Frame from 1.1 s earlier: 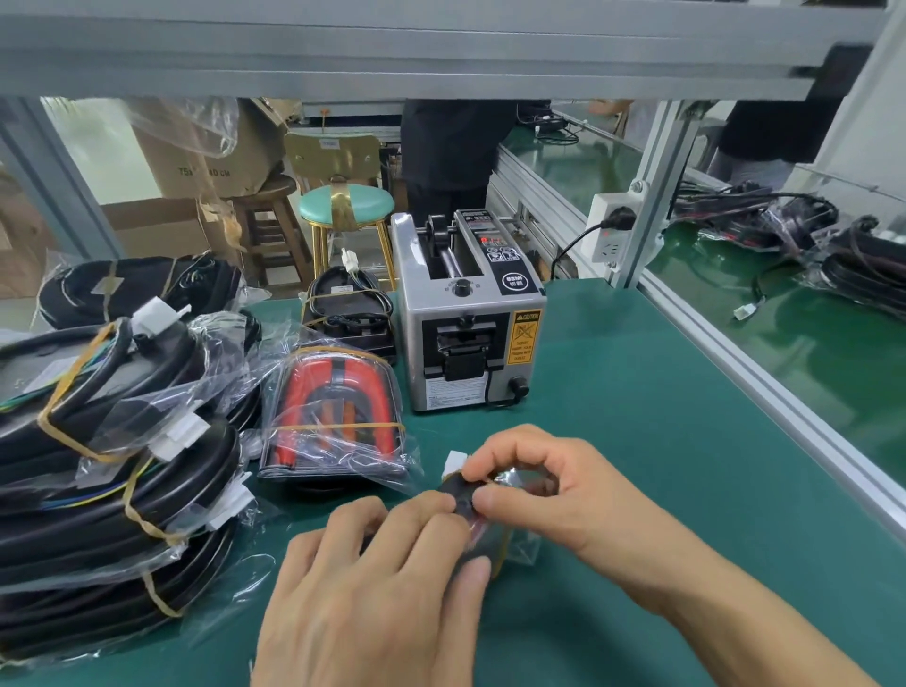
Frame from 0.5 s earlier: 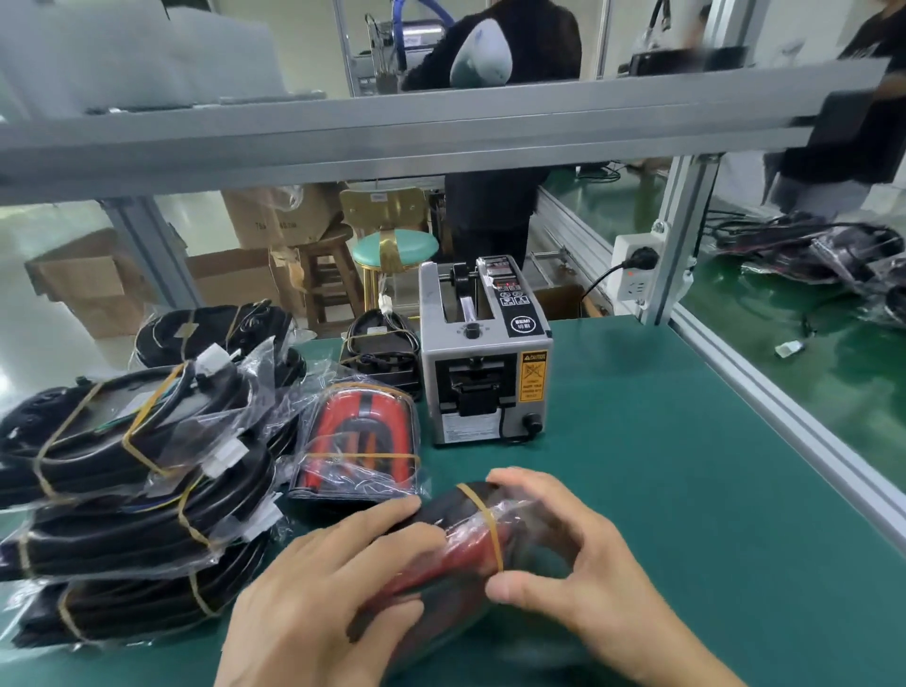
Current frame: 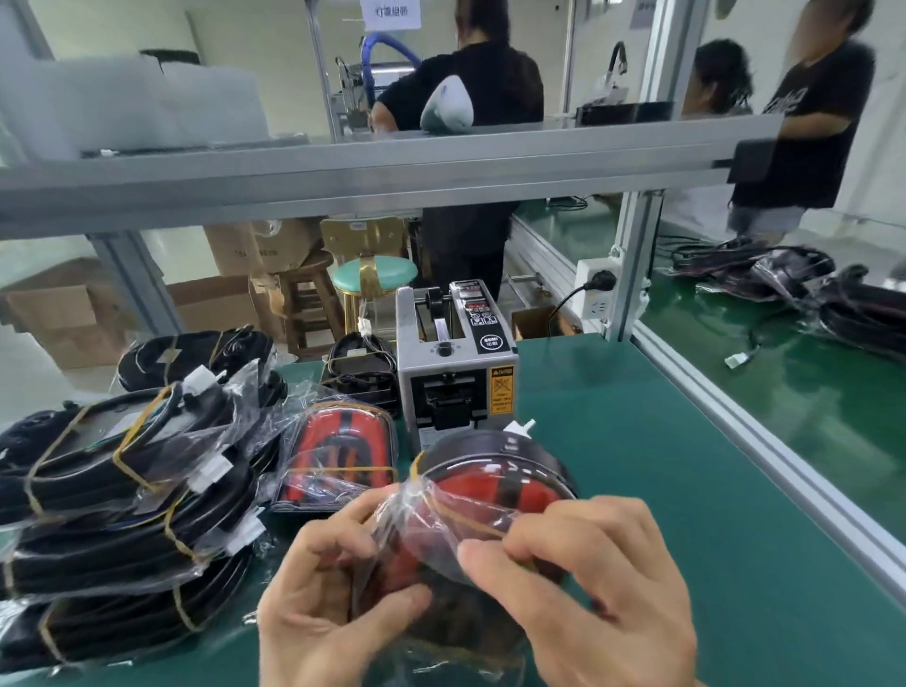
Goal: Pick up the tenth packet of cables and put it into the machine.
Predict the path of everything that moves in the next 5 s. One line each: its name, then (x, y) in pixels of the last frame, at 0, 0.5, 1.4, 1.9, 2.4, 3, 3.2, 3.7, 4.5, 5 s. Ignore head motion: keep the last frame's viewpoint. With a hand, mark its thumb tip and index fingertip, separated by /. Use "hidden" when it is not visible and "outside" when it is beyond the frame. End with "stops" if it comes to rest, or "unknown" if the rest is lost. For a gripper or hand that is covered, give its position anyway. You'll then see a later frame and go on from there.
bagged red and black tail light with cable: (464, 545) (460, 580) (438, 467) (442, 427) (437, 418) (492, 404) (500, 393) (503, 412) (372, 397) (317, 382)
left hand: (434, 610)/(386, 555) (410, 633)/(384, 557) (395, 461)/(418, 463) (400, 419)/(428, 422) (407, 413)/(434, 418) (434, 351)/(441, 357) (428, 317)/(435, 339) (497, 477)/(468, 346) (336, 454)/(319, 372) (285, 437)/(263, 397)
right hand: (481, 539)/(453, 541) (483, 419)/(483, 416) (490, 457)/(468, 388) (528, 397)/(472, 373) (497, 393)/(462, 372) (511, 391)/(481, 381) (517, 387)/(477, 380) (514, 420)/(459, 413) (423, 429)/(408, 423) (340, 378)/(360, 354)

